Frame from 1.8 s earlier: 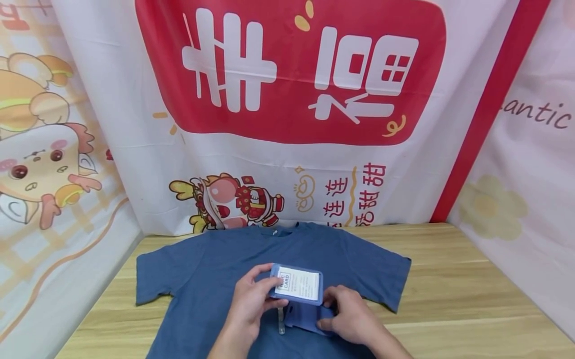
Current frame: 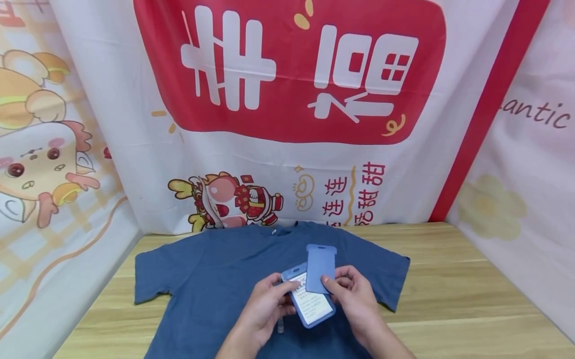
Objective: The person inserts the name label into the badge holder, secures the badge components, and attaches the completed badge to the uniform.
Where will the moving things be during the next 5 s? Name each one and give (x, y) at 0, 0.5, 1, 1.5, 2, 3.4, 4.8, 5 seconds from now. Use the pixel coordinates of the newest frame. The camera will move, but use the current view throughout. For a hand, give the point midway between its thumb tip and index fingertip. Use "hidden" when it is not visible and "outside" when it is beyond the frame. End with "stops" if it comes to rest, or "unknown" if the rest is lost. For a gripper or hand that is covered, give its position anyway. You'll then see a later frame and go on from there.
blue badge holder frame with white name card: (308, 298) (308, 297) (311, 306) (306, 287) (306, 282) (303, 280) (300, 274) (299, 274)
plain blue badge back cover: (321, 268) (323, 269) (321, 270) (335, 265) (341, 264) (331, 268) (338, 267) (337, 268)
left hand: (295, 279) (298, 282) (307, 286) (302, 285) (297, 279) (290, 269) (284, 267) (284, 267)
right hand: (322, 275) (323, 274) (325, 269) (332, 270) (331, 267) (341, 260) (350, 263) (347, 264)

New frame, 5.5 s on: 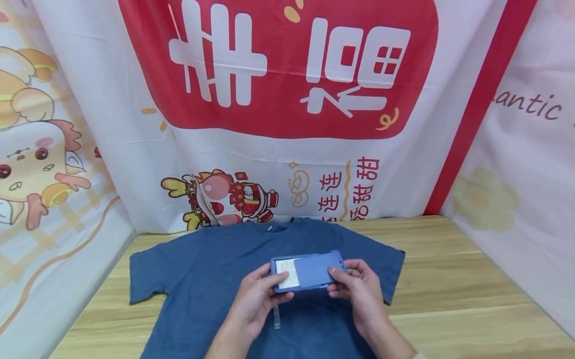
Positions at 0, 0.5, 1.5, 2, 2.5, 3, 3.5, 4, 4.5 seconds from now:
blue badge holder frame with white name card: (295, 273) (296, 272) (295, 269) (294, 270) (291, 274) (291, 273) (286, 276) stops
plain blue badge back cover: (320, 268) (325, 263) (331, 262) (326, 264) (317, 270) (318, 269) (313, 271) stops
right hand: (330, 265) (336, 262) (343, 258) (337, 261) (327, 267) (329, 266) (323, 268) (325, 267) (327, 266)

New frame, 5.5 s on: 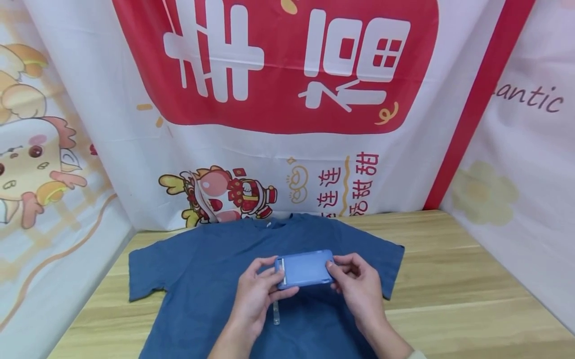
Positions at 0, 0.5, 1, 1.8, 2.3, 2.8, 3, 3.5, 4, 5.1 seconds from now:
blue badge holder frame with white name card: (282, 271) (284, 272) (298, 272) (299, 268) (289, 274) (272, 260) (272, 263) (278, 271) (291, 287) (301, 302)
metal badge pin with clear strap: (276, 312) (276, 312) (276, 312) (276, 312) (276, 312) (276, 312) (277, 309) (288, 315) (322, 252) (314, 257)
left hand: (276, 262) (277, 260) (273, 259) (291, 269) (287, 269) (270, 257) (266, 256) (272, 261) (286, 269) (299, 277)
right hand: (324, 260) (323, 260) (313, 264) (310, 262) (301, 264) (291, 300) (277, 304) (281, 302) (315, 253) (309, 256)

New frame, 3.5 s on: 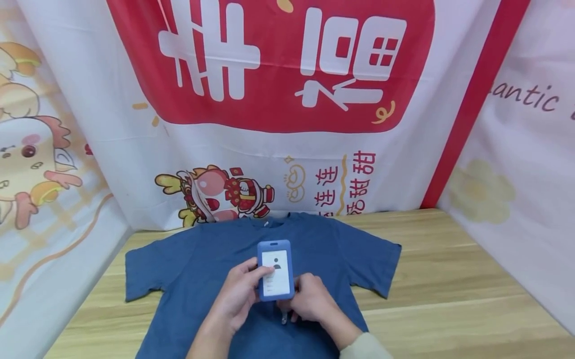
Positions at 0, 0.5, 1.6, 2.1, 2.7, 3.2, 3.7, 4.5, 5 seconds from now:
blue badge holder frame with white name card: (275, 270) (288, 287) (297, 302) (296, 301) (292, 305) stops
metal badge pin with clear strap: (285, 314) (318, 252) (310, 257) (303, 260) (300, 260) (296, 260) (295, 256) (298, 258) (298, 261)
left hand: (269, 260) (283, 268) (295, 277) (294, 275) (296, 272) (293, 274) (291, 270) (295, 273) (295, 275)
right hand: (278, 301) (312, 253) (306, 255) (298, 254) (297, 255) (293, 255) (290, 255) (293, 258) (294, 261)

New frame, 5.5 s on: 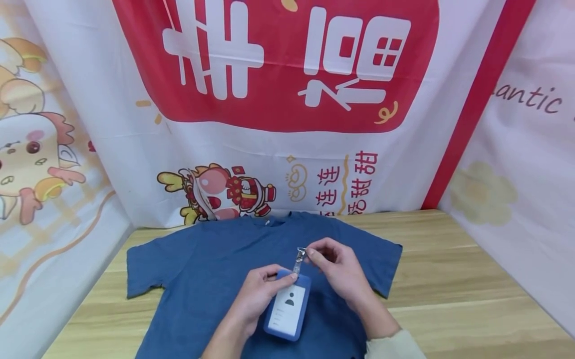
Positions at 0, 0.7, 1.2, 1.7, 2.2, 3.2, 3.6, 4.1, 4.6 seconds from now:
blue badge holder frame with white name card: (287, 305) (282, 306) (282, 308) (282, 310) (283, 309) (284, 310) (286, 310) (284, 311) (278, 315)
metal badge pin with clear strap: (299, 258) (290, 262) (286, 264) (285, 265) (288, 262) (291, 262) (291, 260) (288, 262) (287, 258)
left hand: (293, 273) (286, 255) (283, 255) (287, 257) (289, 260) (285, 263) (286, 262) (288, 258) (285, 253)
right hand: (303, 248) (291, 253) (293, 256) (293, 256) (293, 257) (292, 260) (292, 260) (294, 258) (289, 254)

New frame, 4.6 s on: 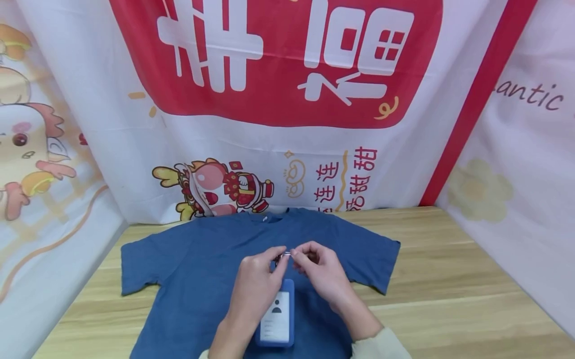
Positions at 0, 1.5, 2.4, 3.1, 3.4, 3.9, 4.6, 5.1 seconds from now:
blue badge holder frame with white name card: (277, 313) (272, 324) (276, 328) stops
metal badge pin with clear strap: (287, 255) (279, 267) (282, 269) (284, 267) (285, 267) (287, 269) (286, 272) (289, 265)
left hand: (285, 250) (282, 258) (284, 261) (284, 261) (283, 261) (284, 264) (285, 262) (288, 261)
right hand: (289, 251) (287, 259) (289, 260) (289, 260) (289, 260) (286, 261) (288, 263) (291, 260)

